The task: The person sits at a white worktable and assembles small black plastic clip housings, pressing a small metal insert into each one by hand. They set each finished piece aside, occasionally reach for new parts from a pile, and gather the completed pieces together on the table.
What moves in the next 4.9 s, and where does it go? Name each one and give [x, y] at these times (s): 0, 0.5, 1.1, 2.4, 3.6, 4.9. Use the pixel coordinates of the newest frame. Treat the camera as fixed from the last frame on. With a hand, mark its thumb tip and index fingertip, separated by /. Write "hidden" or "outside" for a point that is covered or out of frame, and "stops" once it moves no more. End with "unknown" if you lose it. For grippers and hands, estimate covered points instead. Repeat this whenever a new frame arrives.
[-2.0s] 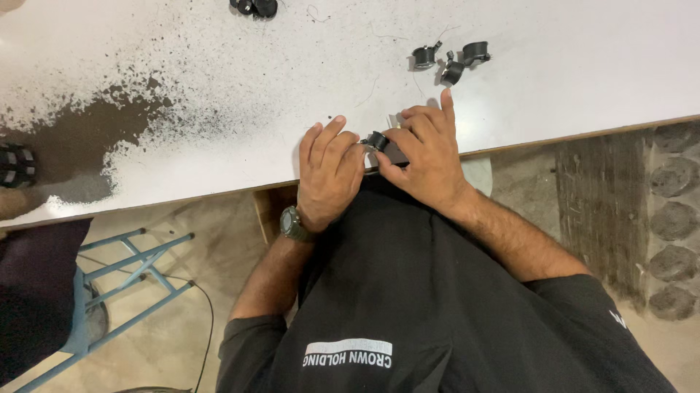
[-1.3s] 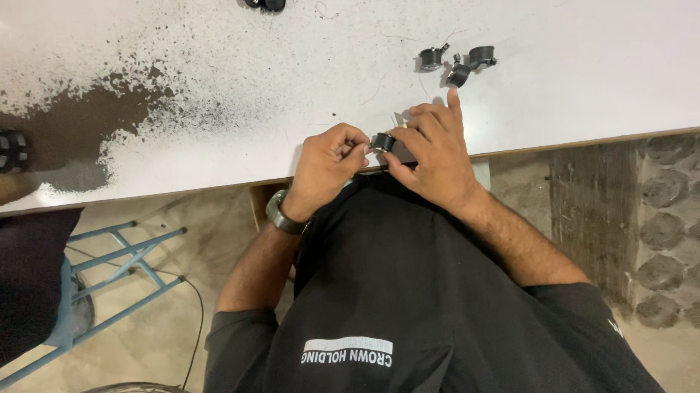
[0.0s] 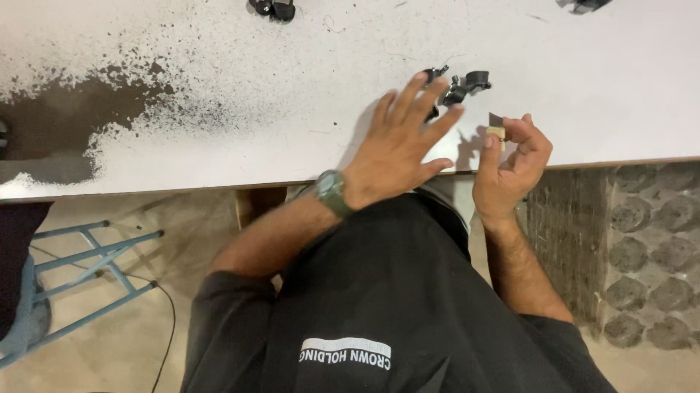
small blade with taped handle: [495, 128] [491, 120] outside [415, 134] [447, 129] [412, 168]
black ring stator with metal hub: outside outside outside [146, 88] [369, 143] [388, 150]
black ring stator with metal hub: [3, 140] [3, 140] [3, 140] [156, 102] [296, 113] [296, 113]
left hand: [446, 161]/[456, 109] [520, 5]/outside [297, 198]/[294, 172] [190, 105]/[101, 55] [381, 167]/[378, 85] [386, 159]/[386, 150]
right hand: [487, 137]/[512, 123] [491, 121]/[498, 119] [607, 8]/[619, 4] [420, 141]/[421, 141] [441, 143]/[458, 129] [405, 164]/[410, 158]

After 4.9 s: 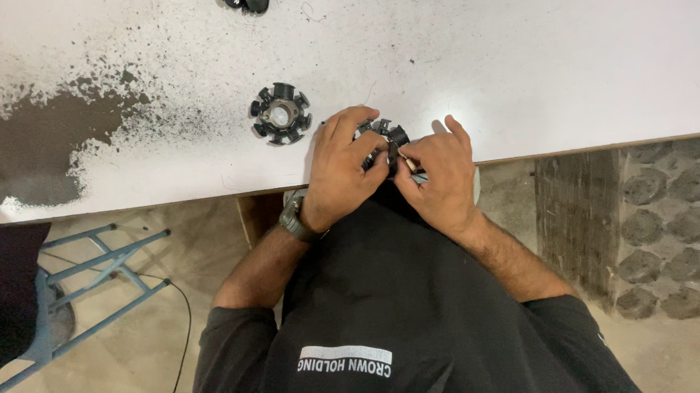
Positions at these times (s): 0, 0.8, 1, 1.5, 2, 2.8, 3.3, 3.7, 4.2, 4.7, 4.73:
small blade with taped handle: [409, 163] [411, 163] [409, 164] [415, 152] [412, 153] [404, 168] [407, 160] [487, 68] [388, 154] stops
black ring stator with metal hub: [382, 146] [383, 145] [384, 144] [383, 152] [381, 154] [383, 155] [385, 152] [471, 75] [491, 71] stops
black ring stator with metal hub: [280, 114] [280, 114] [280, 114] [280, 114] [280, 114] [280, 114] [280, 114] [311, 120] [353, 143] [356, 148] [356, 149]
left hand: [381, 155]/[380, 146] [383, 150]/[378, 146] [383, 150]/[378, 146] [378, 138]/[376, 125] [376, 143]/[376, 130] [366, 152]/[365, 142] [356, 157]/[353, 148] [345, 139]/[284, 64] [362, 151]/[354, 137] [357, 154]/[354, 145] [358, 156]/[355, 146]
right hand: [402, 159]/[406, 153] [404, 161]/[405, 153] [401, 159]/[402, 151] [410, 151]/[416, 144] [403, 152]/[407, 144] [395, 164]/[398, 158] [402, 152]/[403, 146] [483, 75]/[490, 71] [390, 157]/[395, 147] [379, 156]/[378, 145] [378, 156]/[377, 145]

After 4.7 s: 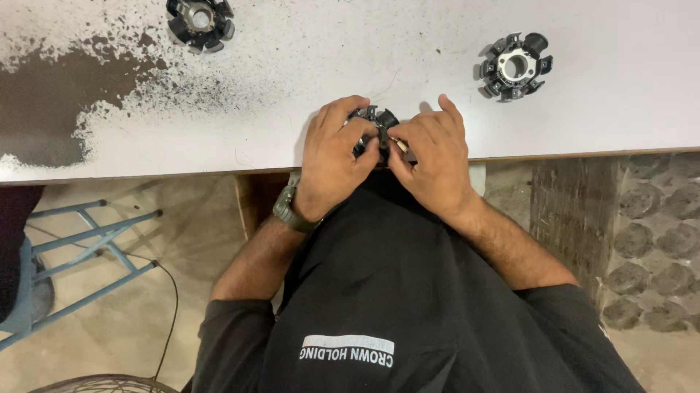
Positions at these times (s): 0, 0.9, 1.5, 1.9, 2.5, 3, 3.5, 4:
left hand: [373, 142]/[371, 132] [373, 136]/[367, 130] [376, 137]/[372, 130] [372, 137]/[365, 137] [362, 124]/[355, 126] [369, 130]/[361, 114] [358, 130]/[359, 120] [363, 134]/[363, 124]

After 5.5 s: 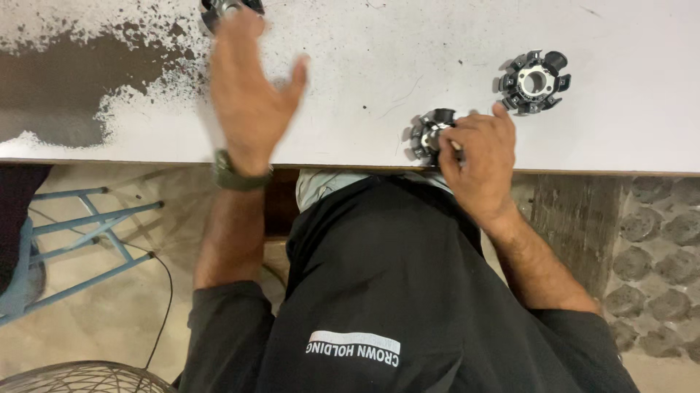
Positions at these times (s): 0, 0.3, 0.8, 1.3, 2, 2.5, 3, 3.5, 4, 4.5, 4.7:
small blade with taped handle: [455, 146] [510, 119] [532, 96] [404, 133] [402, 130] [393, 127] [405, 124] [408, 124] [405, 138] [402, 135] [400, 136]
black ring stator with metal hub: [534, 82] [534, 82] [582, 38] stops
black ring stator with metal hub: [437, 138] [493, 118] [526, 85] stops
black ring stator with metal hub: [232, 11] [260, 34] [377, 122] [376, 120] [377, 118] [378, 119] [377, 120] [382, 121] stops
left hand: [307, 56]/[268, 25] [282, 49]/outside [391, 141]/[384, 76] [375, 127]/[371, 119] [376, 121]/[370, 120] [376, 124]/[370, 123] [371, 121]/[361, 107] [363, 115]/[365, 102] [370, 120]/[370, 110] [362, 124]/[364, 113] [360, 128]/[359, 122]
right hand: [446, 139]/[448, 133] [503, 118]/[510, 116] [520, 94]/[528, 91] [398, 133]/[399, 121] [396, 130]/[398, 121] [395, 131]/[394, 124] [399, 123]/[403, 115] [400, 123]/[403, 115] [397, 137]/[398, 127] [395, 135]/[395, 123] [392, 133]/[392, 124]

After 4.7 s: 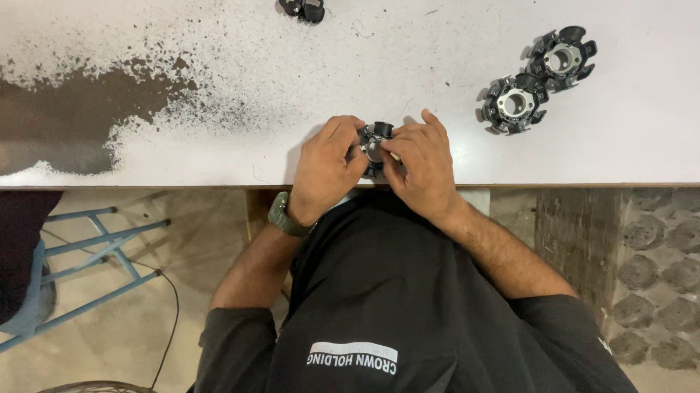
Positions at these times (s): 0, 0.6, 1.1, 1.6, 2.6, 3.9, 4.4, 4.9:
small blade with taped handle: [394, 155] [495, 147] [602, 140] [620, 135] [484, 132] [419, 134] [420, 139] [411, 176]
black ring stator with metal hub: [514, 104] [514, 104] [546, 106] outside outside hidden hidden hidden
black ring stator with metal hub: [373, 148] [406, 150] [569, 89] outside outside hidden hidden hidden
small black coil piece: hidden hidden hidden hidden [398, 127] [406, 155] [399, 155] [398, 159]
left hand: [355, 148]/[354, 143] [422, 168]/[413, 103] [528, 134]/[564, 53] [550, 47]/outside [392, 116]/[396, 79] [388, 166]/[404, 148] [390, 171]/[399, 157] [385, 172]/[385, 165]
right hand: [386, 152]/[385, 144] [496, 153]/[509, 149] [596, 146]/[612, 145] [612, 143]/[639, 136] [482, 142]/[490, 137] [407, 169]/[415, 141] [402, 170]/[415, 151] [409, 182]/[414, 174]

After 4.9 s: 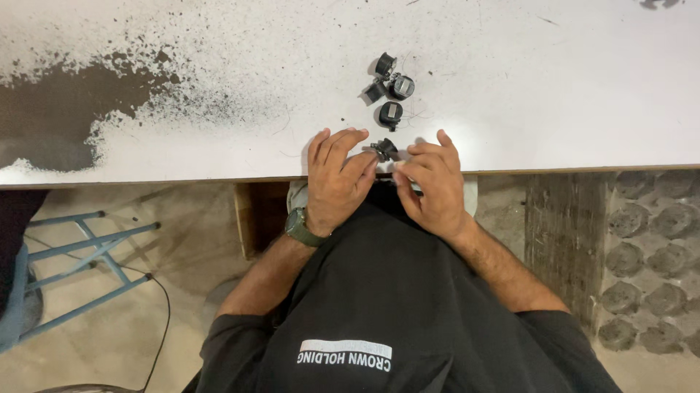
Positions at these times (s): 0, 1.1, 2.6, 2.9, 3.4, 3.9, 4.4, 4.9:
small blade with taped handle: [398, 166] [392, 171] [397, 137] [399, 135] [391, 171] [443, 148] [406, 121] [400, 125]
small black coil piece: [384, 150] [380, 149] [384, 153] [383, 152] [385, 154] [435, 128] [445, 94] [445, 94]
small black coil piece: [390, 114] [390, 114] [390, 114] [390, 114] [390, 114] [390, 114] [371, 135] [386, 142]
left hand: [372, 163]/[372, 155] [371, 160]/[371, 158] [369, 163]/[370, 154] [362, 158]/[358, 155] [370, 163]/[366, 161] [401, 132]/[377, 115] [379, 135]/[378, 129] [380, 162]/[385, 149]
right hand: [396, 172]/[400, 163] [391, 174]/[394, 173] [383, 168]/[392, 151] [386, 168]/[394, 147] [391, 174]/[392, 166] [436, 145]/[438, 140] [386, 166]/[398, 131] [387, 159]/[394, 136]

